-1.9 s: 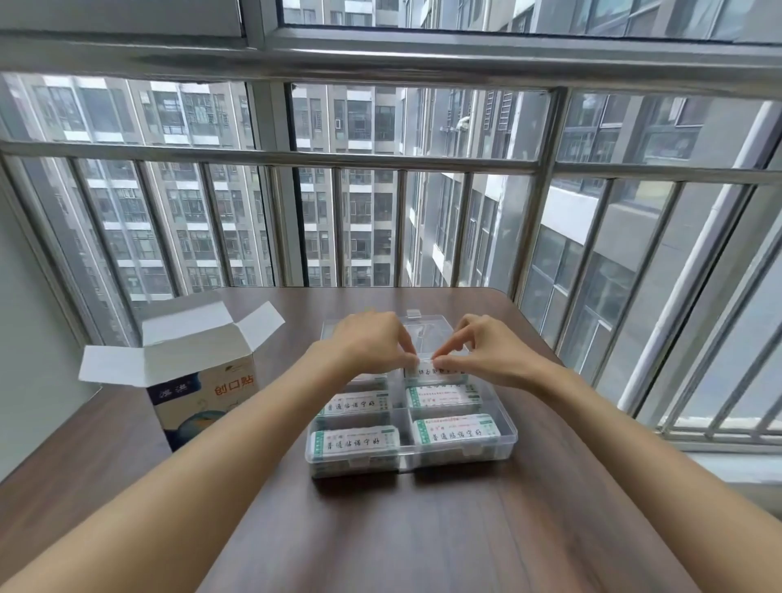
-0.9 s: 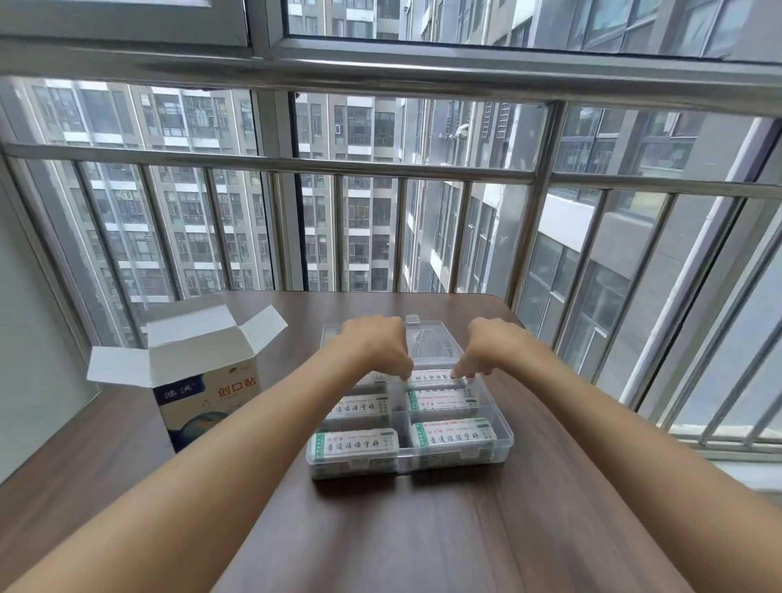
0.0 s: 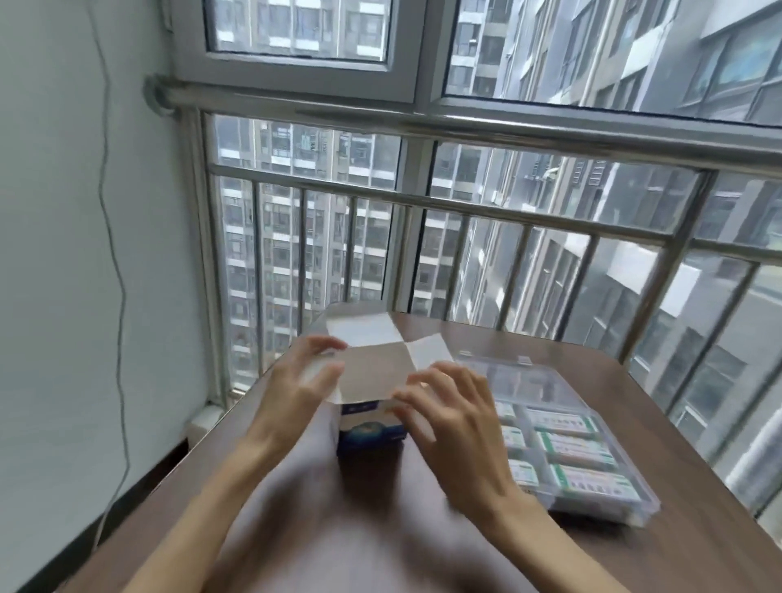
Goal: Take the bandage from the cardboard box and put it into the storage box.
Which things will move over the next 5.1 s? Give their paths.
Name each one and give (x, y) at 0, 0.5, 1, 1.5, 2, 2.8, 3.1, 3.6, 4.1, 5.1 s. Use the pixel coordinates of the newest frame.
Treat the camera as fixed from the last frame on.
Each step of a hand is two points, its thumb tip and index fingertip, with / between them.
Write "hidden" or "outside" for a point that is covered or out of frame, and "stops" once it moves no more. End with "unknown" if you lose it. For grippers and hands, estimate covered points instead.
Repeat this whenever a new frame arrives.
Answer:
blue and white cardboard bandage box: (370, 396) (391, 411) (396, 413) (385, 410) (372, 401) stops
white and green wrapped bandages: hidden hidden hidden (366, 454) (403, 365) (494, 384) (517, 384) (564, 384) (558, 421) (565, 421)
left hand: (347, 361)/(349, 347) (361, 403)/(374, 369) (364, 410)/(379, 374) (353, 397)/(367, 361) (351, 354)/(362, 325) (467, 385)/(494, 395) (508, 388)/(520, 391) (557, 377)/(551, 363) (545, 408)/(542, 404) (520, 339)/(522, 340)
right hand: (399, 403)/(398, 396) (397, 443)/(371, 431) (378, 447)/(369, 434) (381, 449)/(368, 445) (408, 367)/(401, 359) (525, 386)/(517, 381) (557, 411)/(532, 387) (575, 387)/(566, 375) (564, 417)/(555, 411) (591, 392)/(606, 404)

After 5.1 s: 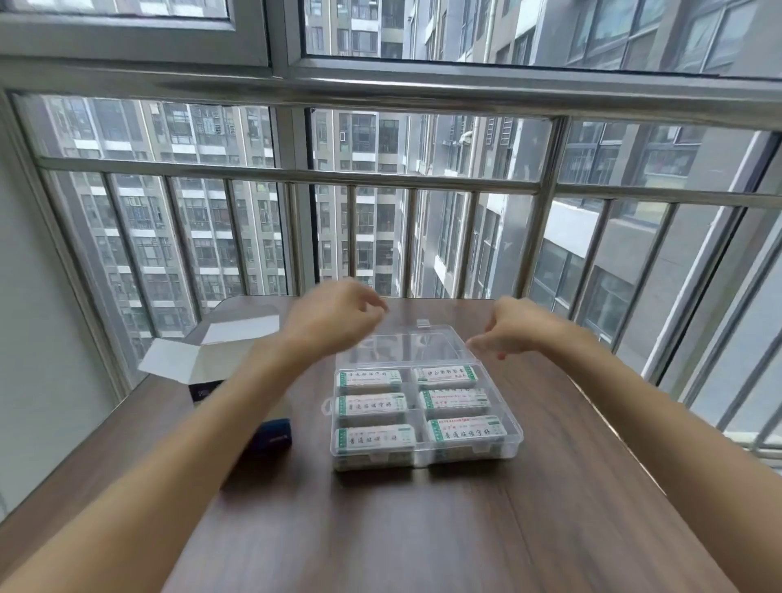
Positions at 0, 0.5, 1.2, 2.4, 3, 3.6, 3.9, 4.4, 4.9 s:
blue and white cardboard bandage box: (238, 394) (238, 394) (256, 380) (232, 364) (244, 395) (246, 383) stops
white and green wrapped bandages: hidden hidden hidden (193, 390) (230, 346) (356, 412) (404, 387) (448, 331) (441, 376)
left hand: (387, 304)/(394, 304) (182, 347)/(166, 321) (202, 390)/(226, 353) (189, 373)/(204, 335) (201, 352)/(210, 319) (361, 391)/(371, 408) (387, 399)/(384, 391) (437, 325)/(436, 323) (432, 368)/(427, 362)
right hand: (467, 342)/(482, 350) (269, 390)/(261, 382) (255, 411)/(246, 383) (198, 411)/(249, 421) (241, 347)/(230, 364) (380, 393)/(369, 387) (439, 374)/(415, 321) (455, 329)/(453, 320) (442, 370)/(440, 363)

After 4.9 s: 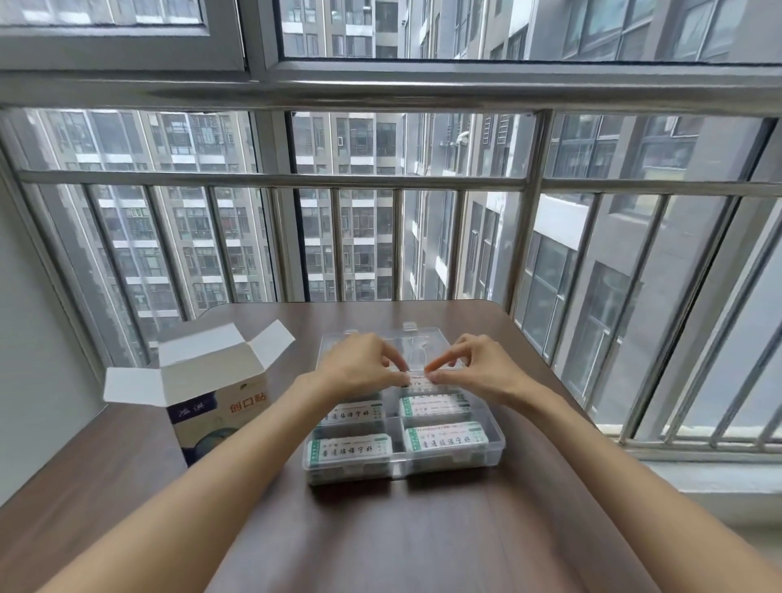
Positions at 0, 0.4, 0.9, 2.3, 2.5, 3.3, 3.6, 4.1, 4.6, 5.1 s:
blue and white cardboard bandage box: (217, 397) (217, 397) (217, 397) (192, 390) (193, 404) (194, 404) (192, 395) (170, 390) (192, 386) (193, 417)
white and green wrapped bandages: hidden hidden hidden hidden hidden hidden hidden (189, 396) (233, 365) hidden
left hand: (414, 373)/(410, 366) (410, 373)/(410, 368) (414, 371)/(413, 366) (161, 406)/(132, 369) (151, 392)/(116, 370) (151, 401)/(165, 365) (146, 397)/(161, 362) (144, 372)/(153, 340) (160, 369)/(162, 326) (152, 413)/(158, 380)
right hand: (424, 375)/(423, 368) (435, 366)/(425, 364) (457, 370)/(466, 366) (238, 415)/(239, 415) (240, 439)/(237, 441) (214, 437)/(232, 427) (195, 438)/(210, 448) (173, 413)/(167, 418) (259, 379)/(239, 404) (221, 449)/(219, 436)

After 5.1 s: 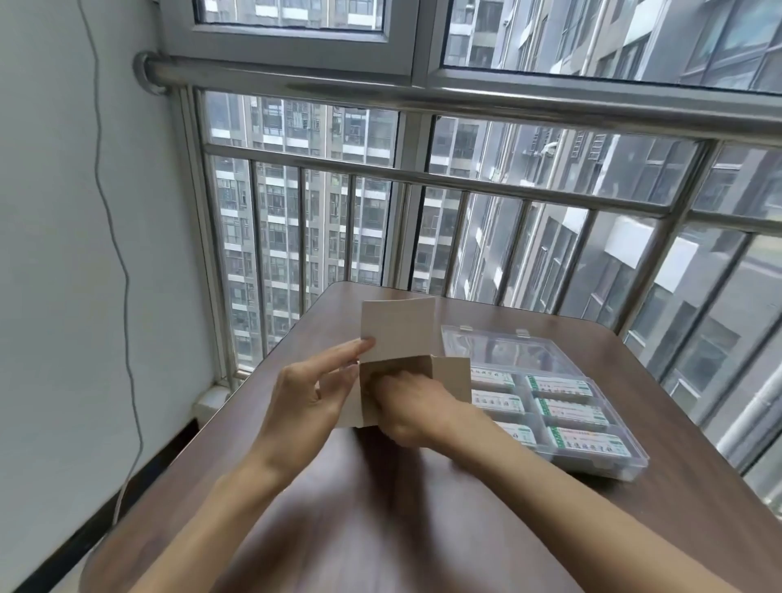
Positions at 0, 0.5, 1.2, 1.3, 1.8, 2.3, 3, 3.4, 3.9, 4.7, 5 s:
blue and white cardboard bandage box: (397, 373) (380, 382) (375, 340) (385, 348) (401, 342) stops
white and green wrapped bandages: hidden hidden (439, 346) (460, 342) (546, 319) (590, 366) (559, 343) (523, 344) (505, 362) (490, 399) (489, 399)
left hand: (355, 363)/(374, 337) (339, 367)/(363, 348) (347, 302)/(353, 295) (355, 307)/(360, 305) (497, 321)/(504, 321) (539, 363)/(555, 374) (545, 335)/(554, 335) (512, 322)/(506, 312) (489, 352)/(487, 350) (472, 385)/(476, 381) (474, 385)/(479, 388)
right hand: (384, 405)/(375, 394) (380, 432)/(359, 414) (429, 342)/(419, 341) (449, 336)/(439, 337) (537, 304)/(527, 306) (589, 358)/(565, 350) (554, 345)/(557, 340) (535, 346)/(521, 330) (527, 368)/(516, 354) (508, 398)/(503, 390) (510, 389)/(503, 386)

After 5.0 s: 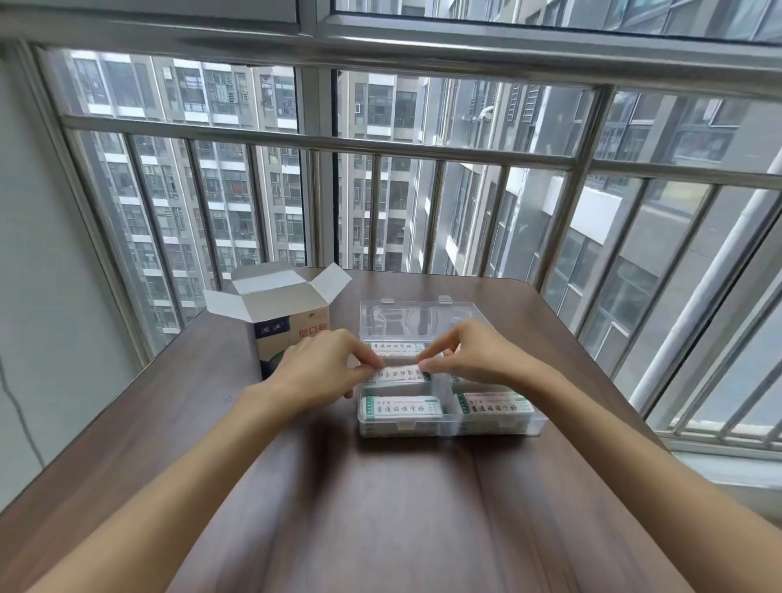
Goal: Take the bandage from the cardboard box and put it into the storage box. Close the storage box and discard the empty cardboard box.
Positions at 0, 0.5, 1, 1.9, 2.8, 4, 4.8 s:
blue and white cardboard bandage box: (286, 320) (286, 320) (286, 320) (251, 316) stops
left hand: (379, 362)/(387, 364) (365, 335)/(378, 341) (374, 361)/(376, 362) (318, 325)/(315, 310) (368, 311)/(365, 285) (403, 430)/(422, 387) (418, 437)/(437, 386)
right hand: (418, 360)/(413, 358) (420, 336)/(421, 337) (437, 360)/(443, 364) (501, 313)/(506, 319) (499, 321)/(495, 305) (521, 438)/(495, 391) (514, 437)/(492, 394)

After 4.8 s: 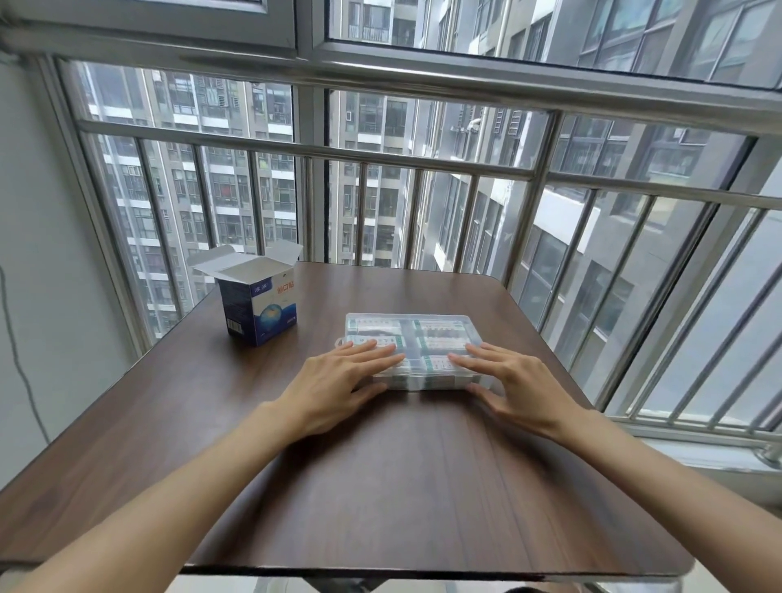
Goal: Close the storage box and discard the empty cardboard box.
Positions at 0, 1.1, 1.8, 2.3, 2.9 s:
blue and white cardboard bandage box: (257, 296) (257, 296) (261, 288) (486, 174) (765, 303)
left hand: (390, 383)/(407, 349) (378, 321)/(387, 309) (228, 270)/(241, 275) (453, 151)/(464, 162) (558, 372)/(554, 380)
right hand: (468, 391)/(451, 356) (461, 308)/(452, 333) (281, 275)/(275, 298) (515, 158)/(498, 180) outside

